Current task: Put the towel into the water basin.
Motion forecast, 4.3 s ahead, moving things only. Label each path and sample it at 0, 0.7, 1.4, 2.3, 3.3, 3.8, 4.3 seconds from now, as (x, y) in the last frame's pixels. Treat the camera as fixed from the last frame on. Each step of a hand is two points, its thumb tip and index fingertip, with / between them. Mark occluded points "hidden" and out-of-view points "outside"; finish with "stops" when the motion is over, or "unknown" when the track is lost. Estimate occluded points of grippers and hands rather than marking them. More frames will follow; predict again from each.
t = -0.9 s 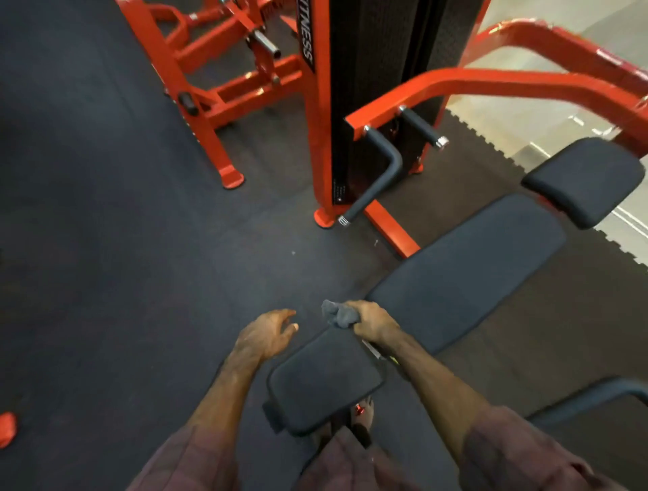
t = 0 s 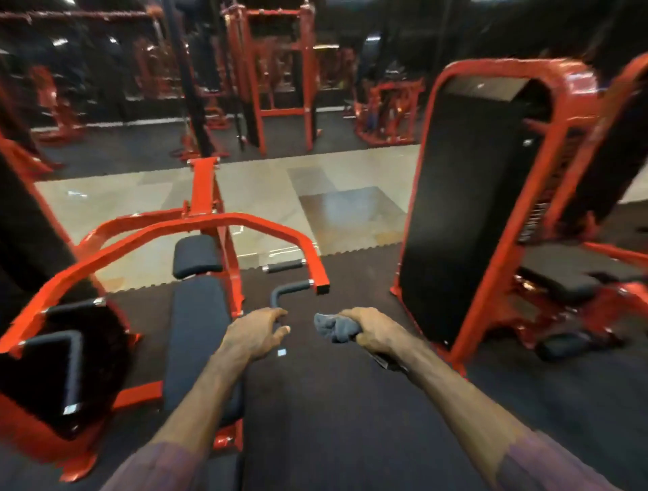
small gray towel: (337, 327) outside outside outside outside outside outside
left hand: (288, 327)/(284, 313) outside outside outside outside outside outside
right hand: (357, 339)/(341, 325) outside outside outside outside outside outside

